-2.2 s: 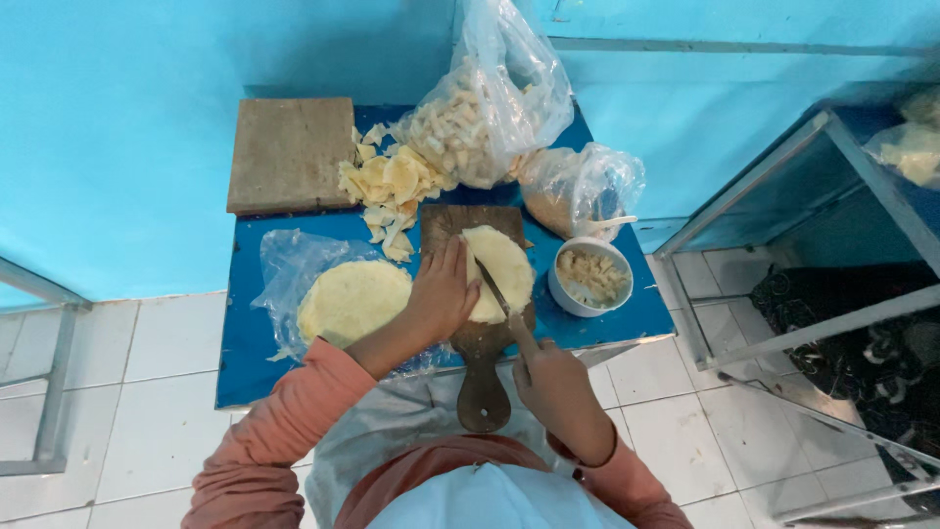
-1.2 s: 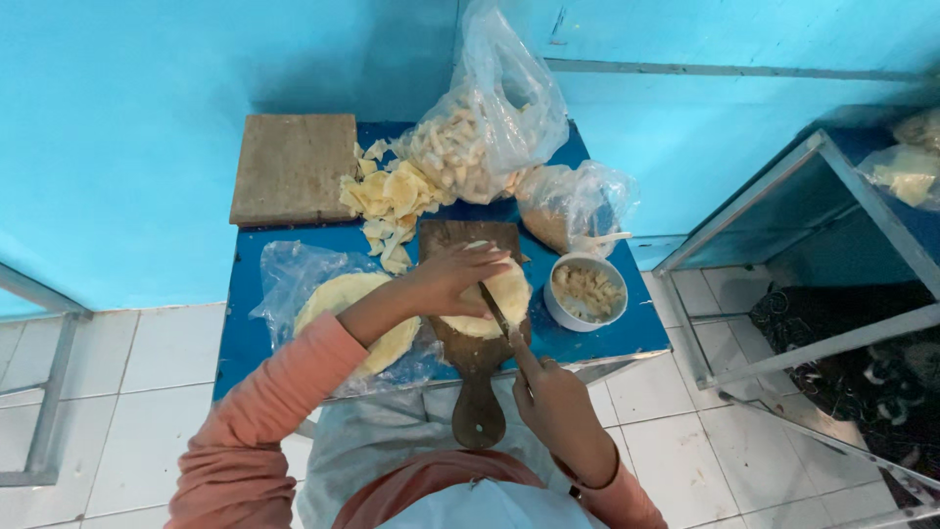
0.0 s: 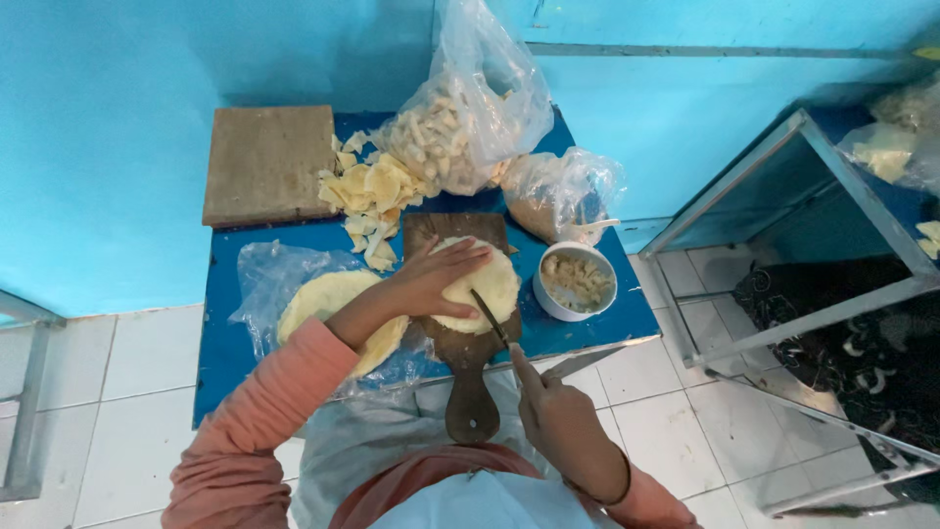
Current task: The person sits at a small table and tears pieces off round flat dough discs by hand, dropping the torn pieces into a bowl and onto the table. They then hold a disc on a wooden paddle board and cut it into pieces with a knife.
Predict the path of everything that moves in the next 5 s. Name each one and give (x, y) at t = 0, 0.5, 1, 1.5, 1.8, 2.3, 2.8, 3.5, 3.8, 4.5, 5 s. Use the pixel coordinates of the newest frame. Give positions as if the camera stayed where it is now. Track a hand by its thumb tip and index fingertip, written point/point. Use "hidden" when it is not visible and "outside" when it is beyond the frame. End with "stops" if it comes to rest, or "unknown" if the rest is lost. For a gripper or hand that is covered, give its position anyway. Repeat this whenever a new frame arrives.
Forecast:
wooden-handled knife: (508, 344) (507, 346) (510, 350) (508, 346) (506, 344) (504, 342) (506, 350) (512, 360) (499, 340) (514, 334) (501, 324)
left hand: (471, 318)/(490, 254) (476, 316)/(492, 256) (476, 322)/(488, 258) (476, 328)/(485, 257) (475, 326)/(481, 251) (476, 327)/(483, 253) (472, 324)/(477, 253) (473, 324)/(479, 251) (470, 325)/(477, 250) (437, 267)/(421, 245) (440, 266)/(421, 243)
right hand: (524, 392)/(517, 342) (527, 400)/(521, 347) (529, 402)/(520, 349) (528, 400)/(521, 347) (523, 394)/(516, 341) (525, 397)/(518, 341) (523, 400)/(515, 348) (529, 410)/(521, 355) (514, 390)/(509, 338) (525, 377)/(545, 320) (511, 365)/(527, 311)

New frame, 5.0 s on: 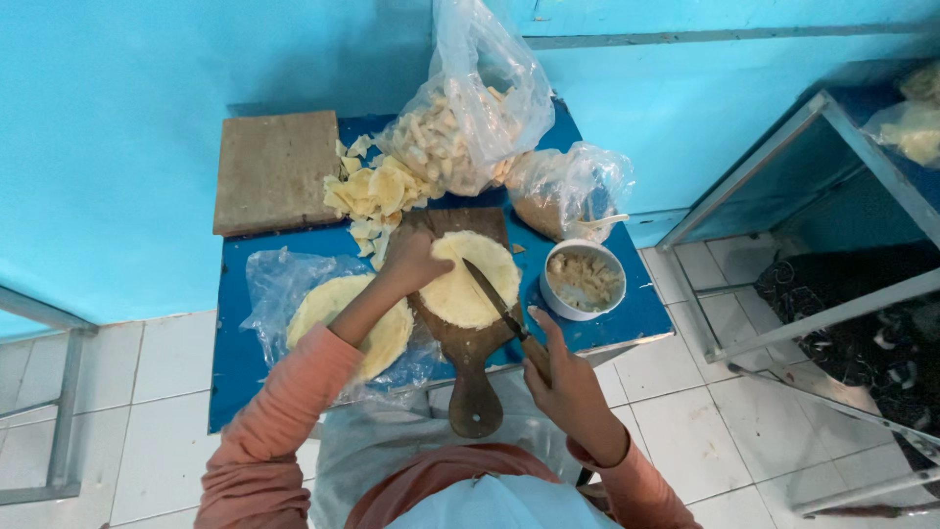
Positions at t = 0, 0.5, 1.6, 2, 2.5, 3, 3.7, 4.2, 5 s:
wooden-handled knife: (513, 323) (511, 320) (511, 320) (498, 306) (497, 302) (478, 286) (485, 296) (492, 307) (519, 327)
left hand: (451, 266)/(432, 244) (448, 264)/(432, 249) (442, 286)/(432, 235) (448, 286)/(441, 251) (450, 285)/(444, 252) (461, 294)/(441, 262) (462, 295)/(442, 258) (463, 292)/(443, 257) (453, 280)/(439, 260)
right hand: (524, 364)/(539, 310) (524, 361)/(525, 318) (521, 358)/(523, 313) (504, 334)/(500, 291) (503, 329)/(496, 287) (497, 330)/(487, 288) (500, 337)/(490, 293) (505, 353)/(499, 305) (536, 370)/(530, 320)

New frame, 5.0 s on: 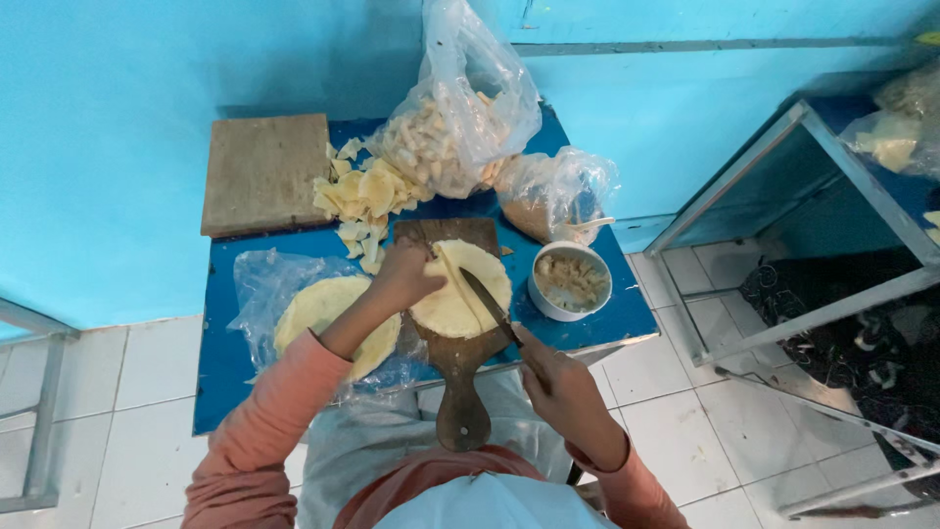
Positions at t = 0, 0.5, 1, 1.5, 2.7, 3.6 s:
wooden-handled knife: (508, 329) (499, 328) (498, 337) (496, 359) (494, 365) (557, 342)
pale yellow flat dough stack: (444, 297) (433, 308) (425, 328) (418, 319) (417, 314) (461, 296)
left hand: (443, 284)/(429, 264) (416, 303)/(415, 278) (416, 317)/(410, 284) (402, 307)/(393, 277) (397, 305)/(392, 276) (440, 285)/(433, 259)
right hand: (525, 372)/(519, 323) (515, 372)/(510, 321) (521, 383)/(515, 334) (520, 410)/(512, 360) (525, 434)/(518, 378) (573, 392)/(590, 335)

